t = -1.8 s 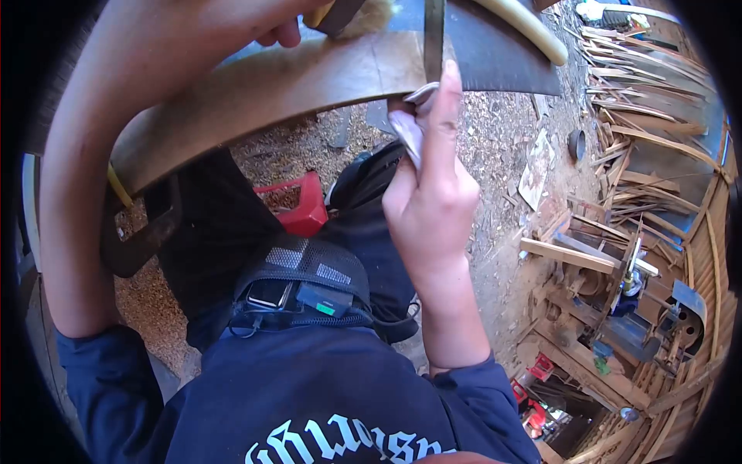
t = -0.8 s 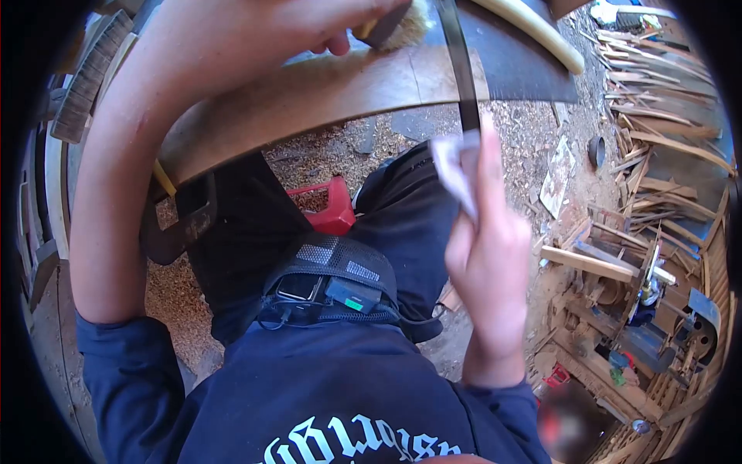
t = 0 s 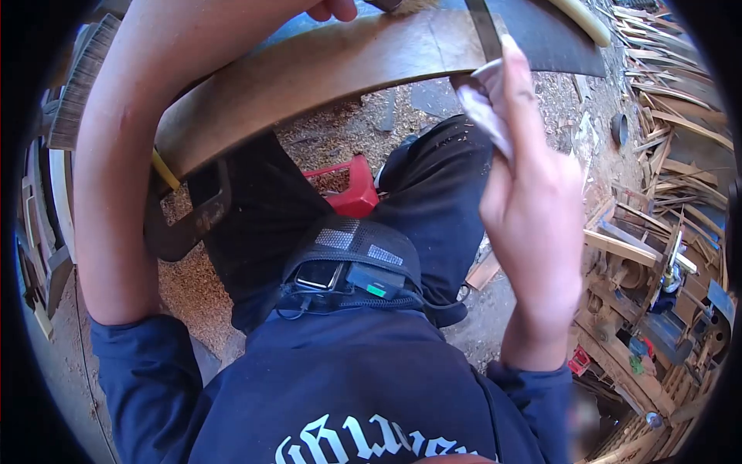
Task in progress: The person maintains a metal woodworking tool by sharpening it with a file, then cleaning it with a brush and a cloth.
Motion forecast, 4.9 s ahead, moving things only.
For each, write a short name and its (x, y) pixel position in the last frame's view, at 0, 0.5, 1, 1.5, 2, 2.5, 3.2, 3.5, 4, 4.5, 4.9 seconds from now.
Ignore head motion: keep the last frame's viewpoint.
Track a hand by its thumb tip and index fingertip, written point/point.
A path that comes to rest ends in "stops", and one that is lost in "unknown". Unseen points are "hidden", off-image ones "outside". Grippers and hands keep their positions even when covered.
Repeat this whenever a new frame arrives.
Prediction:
metal saw blade with cloth-wrapped grip: (489, 41) (502, 105) (488, 43) (512, 113) (486, 57) (503, 104) (493, 55) (487, 58) (469, 67) (488, 107) (481, 73)
yellow-handled paintbrush: (392, 5) outside (394, 5) outside outside outside outside outside outside stops
right hand: (513, 163)/(510, 63) (512, 205)/(521, 113) (516, 173)/(507, 73) (524, 215)/(535, 121) (497, 178)/(505, 85) (494, 205)/(497, 150) (471, 132)/(482, 128) (471, 134)/(472, 112) (475, 150)/(492, 136) (493, 195)/(512, 176) (485, 161)/(501, 139)

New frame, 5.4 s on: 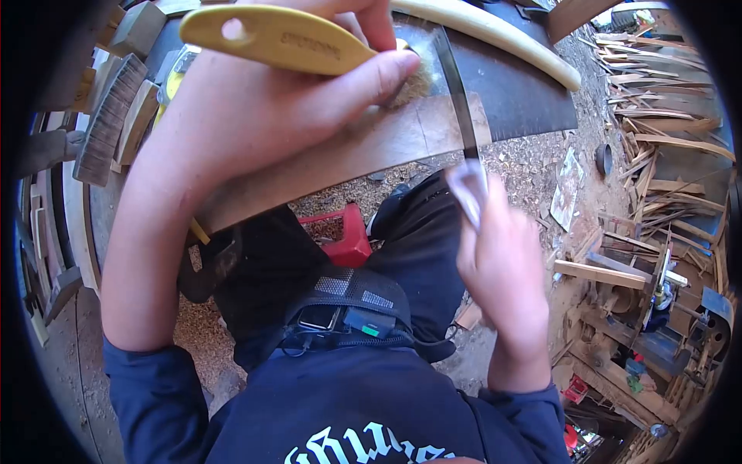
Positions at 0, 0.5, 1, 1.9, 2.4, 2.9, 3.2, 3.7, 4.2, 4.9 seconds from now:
metal saw blade with cloth-wrapped grip: (467, 133) (478, 168) (466, 128) (485, 240) (478, 225) (477, 224) (480, 228) (476, 224) (474, 220) (468, 219)
yellow-handled paintbrush: (330, 52) (349, 62) (343, 59) (346, 70) (543, 34) (505, 28) (584, 92) (519, 259) (528, 111) (481, 263)
left hand: (414, 67)/(379, 65) (438, 75)/(411, 71) (425, 72)/(391, 67) (413, 69)/(378, 61) (571, 80)/(536, 57) (513, 69)/(478, 59) (589, 125)/(575, 104) (543, 244)/(536, 246) (550, 131)/(540, 121) (510, 253)/(498, 252)
right hand: (466, 214)/(477, 193) (467, 241)/(477, 206) (458, 206)/(469, 182) (470, 272)/(465, 258) (469, 251)/(454, 246) (468, 249)/(453, 242) (469, 253)/(455, 245) (466, 250)/(452, 243) (463, 250)/(451, 241) (459, 245)/(448, 238)

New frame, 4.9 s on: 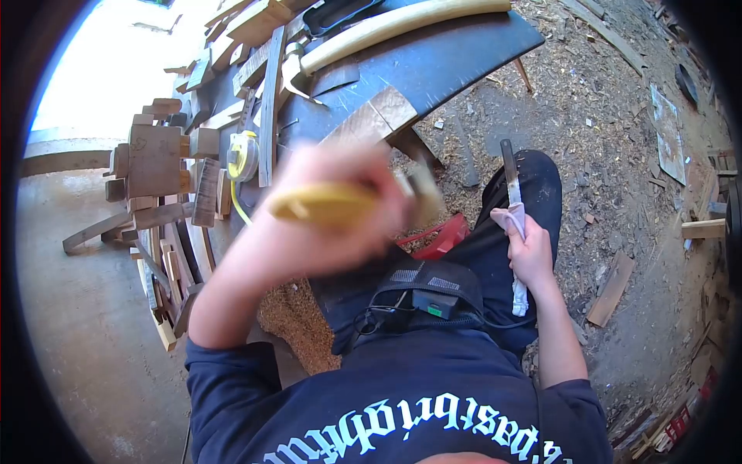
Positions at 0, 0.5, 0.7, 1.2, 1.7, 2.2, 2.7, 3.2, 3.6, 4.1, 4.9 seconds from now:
metal saw blade with cloth-wrapped grip: (514, 190) (521, 192) (482, 179) (435, 158) (408, 132) (391, 113) (405, 127) (406, 140) (400, 144) (384, 118) (382, 119)
yellow-handled paintbrush: (348, 205) (230, 130) (220, 106) (239, 123) (243, 127) (238, 126) (238, 123) (235, 123) (234, 121) (235, 124) (243, 120)
left hand: (399, 192)/(378, 195) (276, 100)/(270, 117) (247, 86)/(248, 96) (262, 106)/(262, 115) (265, 105)/(262, 116) (263, 106)/(261, 116) (258, 105)/(260, 114) (254, 107)/(261, 114) (253, 109)/(257, 116) (255, 112)/(260, 118) (263, 110)/(263, 119)
right hand: (510, 219)/(501, 217) (515, 229)/(508, 220) (478, 247)/(478, 221) (445, 218)/(445, 194) (425, 184)/(433, 165) (418, 174)/(423, 152) (445, 200)/(423, 133) (447, 212)/(412, 148) (438, 215)/(400, 153) (432, 193)/(393, 127) (439, 193)/(393, 123)

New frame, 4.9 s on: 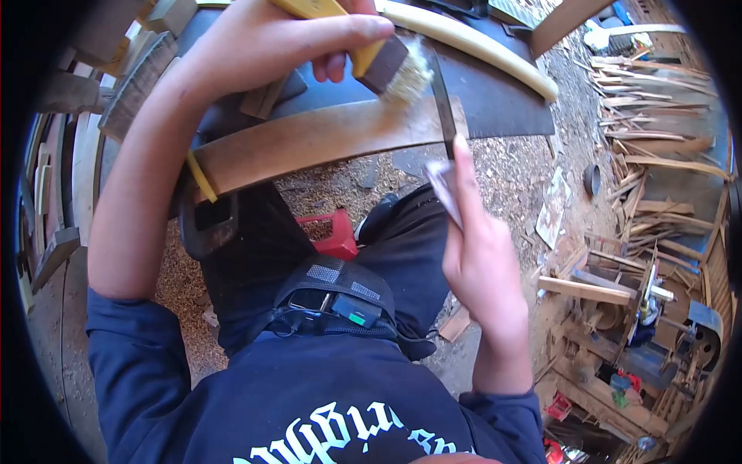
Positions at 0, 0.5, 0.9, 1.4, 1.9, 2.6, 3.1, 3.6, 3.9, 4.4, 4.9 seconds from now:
metal saw blade with cloth-wrapped grip: (448, 128) (453, 154) (454, 160) (444, 116) (448, 157) (450, 146) (451, 163) (455, 170) (448, 135) (449, 151) (447, 130)
yellow-handled paintbrush: (334, 14) (359, 40) (365, 45) (335, 28) (342, 23) (362, 51) (364, 58) (363, 59) (365, 60) (364, 60) (366, 67)
left hand: (386, 29)/(359, 34) (387, 20)/(360, 28) (387, 19)/(360, 27) (391, 46)/(366, 46) (394, 30)/(366, 33) (385, 34)/(358, 37) (383, 37)/(358, 39) (386, 34)/(361, 36) (383, 37)/(353, 40) (386, 34)/(360, 37) (394, 39)/(365, 40)
right hand: (460, 220)/(464, 142) (462, 253)/(471, 179) (457, 240)/(464, 167) (452, 219)/(460, 143) (447, 248)/(461, 181) (450, 234)/(463, 164) (453, 251)/(465, 183) (457, 247)/(471, 195) (452, 215)/(461, 158) (455, 219)/(464, 163) (450, 206)/(461, 147)

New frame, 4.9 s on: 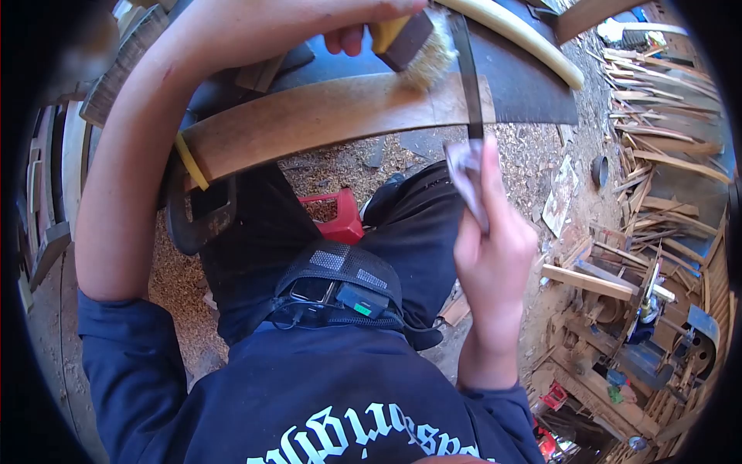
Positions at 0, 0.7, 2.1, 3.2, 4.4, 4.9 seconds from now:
metal saw blade with cloth-wrapped grip: (473, 111) (473, 129) (471, 145) (471, 170) (486, 122) (496, 153)
yellow-handled paintbrush: (390, 31) (389, 32) (387, 35) (392, 51) (394, 47) (386, 13)
left hand: (425, 1)/(389, 1) (423, 1)/(387, 3) (418, 10)/(386, 9) (423, 18)/(386, 14) (415, 13)/outside (397, 25)/(374, 5)
right hand: (471, 195)/(490, 132) (467, 205)/(487, 152) (464, 219)/(483, 167) (449, 233)/(462, 215) (489, 188)/(487, 176) (485, 219)/(499, 217)

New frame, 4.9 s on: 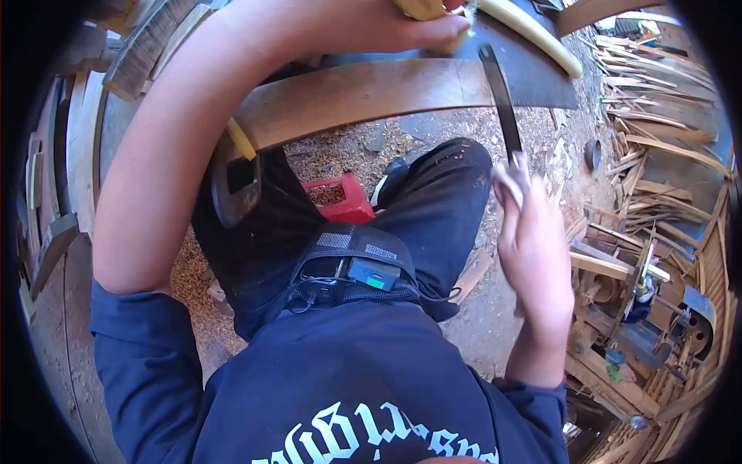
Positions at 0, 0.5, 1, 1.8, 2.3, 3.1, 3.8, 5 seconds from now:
metal saw blade with cloth-wrapped grip: (510, 130) (504, 104) (501, 112) (485, 85) (505, 125) (499, 120) (496, 119) (491, 83)
yellow-handled paintbrush: (431, 8) (430, 4) (432, 12) (420, 22) (423, 10) hidden hidden hidden
left hand: (441, 19)/(421, 0) (458, 21)/(434, 7) (455, 25)/(431, 3) (442, 35)/(427, 20) (452, 24)/(433, 7) (443, 28)/(436, 14) (470, 32)/(457, 17) (455, 47)/(460, 20)
right hand: (503, 187)/(513, 186) (500, 166)/(511, 167) (494, 169)/(505, 166) (479, 139)/(490, 137) (498, 183)/(507, 176) (489, 168)/(498, 161) (484, 164)/(495, 158) (489, 140)/(496, 127)

